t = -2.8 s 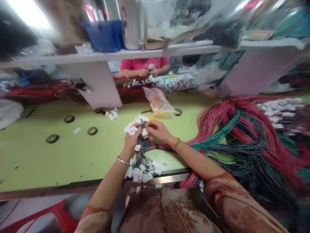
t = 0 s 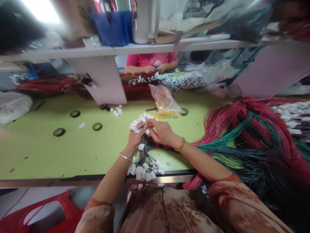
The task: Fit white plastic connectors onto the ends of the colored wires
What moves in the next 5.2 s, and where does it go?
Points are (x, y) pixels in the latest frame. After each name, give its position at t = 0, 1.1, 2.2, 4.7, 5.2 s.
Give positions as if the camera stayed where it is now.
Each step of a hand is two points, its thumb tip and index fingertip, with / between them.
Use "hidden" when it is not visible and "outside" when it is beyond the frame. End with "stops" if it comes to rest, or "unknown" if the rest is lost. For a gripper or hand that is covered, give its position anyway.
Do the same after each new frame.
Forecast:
left hand: (147, 128)/(147, 123) (151, 132)/(153, 130) (147, 129)/(146, 128) unknown
right hand: (149, 130)/(145, 125) (158, 125)/(156, 127) (149, 126)/(149, 125) (161, 119)/(162, 121) (155, 124)/(155, 123)

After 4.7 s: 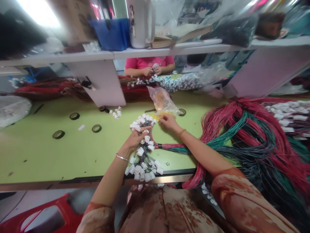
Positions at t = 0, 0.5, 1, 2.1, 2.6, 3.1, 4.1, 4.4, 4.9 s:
right hand: (159, 120)/(161, 122) (153, 125)/(154, 124) (150, 130)/(149, 131) (152, 133)/(148, 128) (155, 125)/(156, 125) (156, 120)/(156, 120) (150, 130)/(149, 130) (150, 130)/(149, 130) (150, 133)/(146, 124)

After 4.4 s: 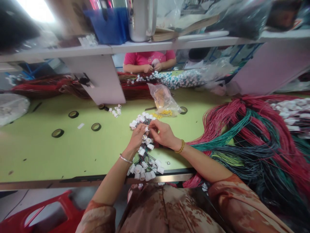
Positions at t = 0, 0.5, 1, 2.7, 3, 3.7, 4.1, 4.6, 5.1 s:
left hand: (146, 126)/(147, 130) (144, 125)/(145, 129) (152, 132)/(151, 137) (136, 129)/(134, 130) (144, 133)/(141, 130) (148, 131)/(147, 125) (145, 130)/(145, 124) (146, 130)/(144, 126) (146, 131)/(144, 127)
right hand: (151, 129)/(149, 129) (150, 131)/(146, 122) (153, 122)/(153, 124) (143, 130)/(145, 122) (143, 127)/(145, 125) (160, 120)/(160, 121) (155, 120)/(156, 121) (153, 119)/(153, 118) (152, 124)/(153, 123)

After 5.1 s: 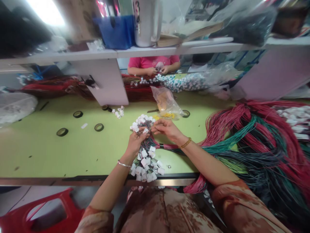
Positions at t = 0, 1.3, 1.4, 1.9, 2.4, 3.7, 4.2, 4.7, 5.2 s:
right hand: (154, 127)/(155, 125) (150, 132)/(151, 131) (150, 132)/(150, 132) (151, 133)/(150, 131) (150, 138)/(144, 132) (156, 124)/(155, 123) (153, 131)/(151, 132) (152, 133)/(151, 132) (148, 141)/(144, 131)

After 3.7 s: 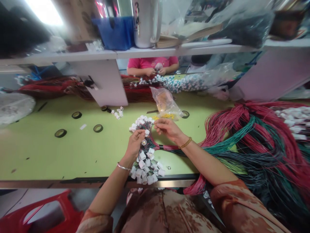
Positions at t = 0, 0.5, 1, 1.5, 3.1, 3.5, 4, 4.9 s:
left hand: (146, 133)/(145, 132) (147, 134)/(146, 133) (147, 135)/(147, 133) (146, 135)/(144, 135) (148, 128)/(145, 124) (152, 129)/(149, 126) (154, 131)/(150, 126) (148, 129)/(146, 129)
right hand: (155, 125)/(155, 124) (153, 132)/(151, 133) (152, 134)/(151, 133) (148, 142)/(143, 131) (148, 157)/(139, 151) (168, 120)/(166, 121) (166, 119)/(165, 120) (142, 141)/(141, 143)

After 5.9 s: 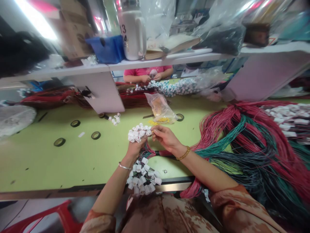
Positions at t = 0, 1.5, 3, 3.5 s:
right hand: (153, 131)/(152, 131) (152, 134)/(148, 134) (159, 126)/(160, 126) (154, 125)/(155, 124)

